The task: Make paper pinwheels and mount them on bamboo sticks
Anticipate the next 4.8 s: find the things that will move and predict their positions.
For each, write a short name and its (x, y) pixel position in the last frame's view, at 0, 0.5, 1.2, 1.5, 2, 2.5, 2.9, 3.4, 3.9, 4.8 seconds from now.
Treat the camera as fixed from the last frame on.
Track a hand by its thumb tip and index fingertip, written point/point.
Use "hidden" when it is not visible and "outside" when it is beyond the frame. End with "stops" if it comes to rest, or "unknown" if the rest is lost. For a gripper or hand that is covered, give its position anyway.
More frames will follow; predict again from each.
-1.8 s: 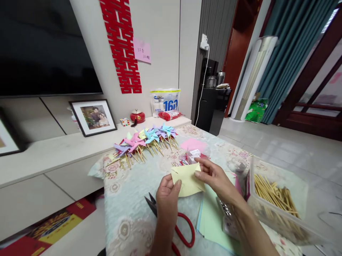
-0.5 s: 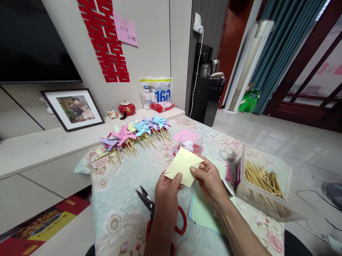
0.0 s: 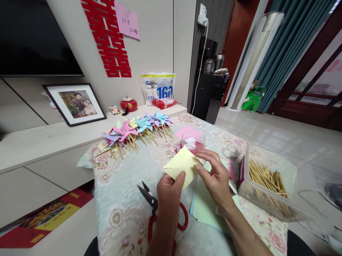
pale yellow paper square: (183, 166) (181, 173) (185, 170) (182, 173) (184, 169) (183, 171) (185, 170) (182, 170) (183, 172) (183, 179)
left hand: (185, 170)/(183, 164) (187, 172)/(184, 167) (181, 169)/(174, 163) (183, 171)/(183, 172) (188, 173)/(178, 163) (186, 172)/(176, 160) (186, 174)/(181, 165) (186, 173)/(178, 163) (185, 173)/(178, 166) (186, 171)/(183, 171)
right hand: (196, 165)/(195, 154) (188, 169)/(185, 166) (189, 168)/(191, 171) (187, 171)/(187, 173) (189, 168)/(191, 173) (188, 173)/(187, 168) (188, 174)/(187, 167) (189, 172)/(186, 168) (189, 171)/(187, 170) (187, 172)/(191, 177)

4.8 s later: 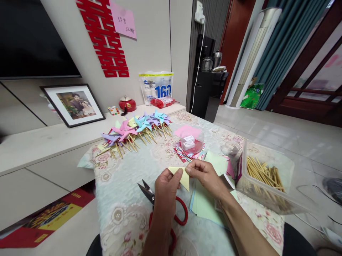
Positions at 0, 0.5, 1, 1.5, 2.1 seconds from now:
pale yellow paper square: (181, 176) (173, 169) (159, 168) (153, 172) (136, 180)
red-handled scissors: (160, 209) (160, 209) (159, 214) (157, 213) (167, 194)
left hand: (184, 168)/(182, 169) (174, 166)/(170, 171) (154, 165)/(152, 164) (146, 169)/(147, 172) (133, 173)/(133, 177)
right hand: (186, 169)/(189, 174) (185, 167)/(187, 175) (172, 230)/(165, 213) (172, 232)/(163, 210) (170, 199)/(170, 196)

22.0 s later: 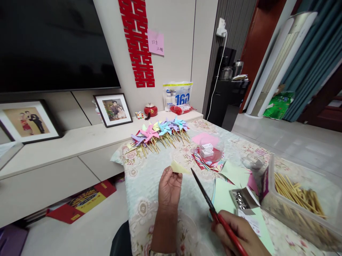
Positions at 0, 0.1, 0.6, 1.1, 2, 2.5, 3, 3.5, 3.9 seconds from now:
pale yellow paper square: (178, 168) (177, 167) (191, 169) (200, 171) (196, 170) (195, 171) (203, 170) (204, 174) (203, 173)
red-handled scissors: (215, 215) (208, 211) (194, 215) stops
left hand: (172, 169)/(169, 169) (170, 168)/(167, 169) (184, 167)/(181, 168) (200, 174)/(193, 160) (197, 172)/(193, 167) (195, 173)/(192, 166) (198, 175)/(199, 169) (205, 186)/(199, 169) (201, 181)/(197, 166)
right hand: (210, 224)/(219, 241) (207, 224)/(213, 231) (203, 176)/(203, 183) (204, 166)/(203, 165) (202, 169)/(197, 161) (200, 174)/(196, 162) (205, 171)/(202, 171) (206, 167)/(205, 175) (204, 175)/(203, 175)

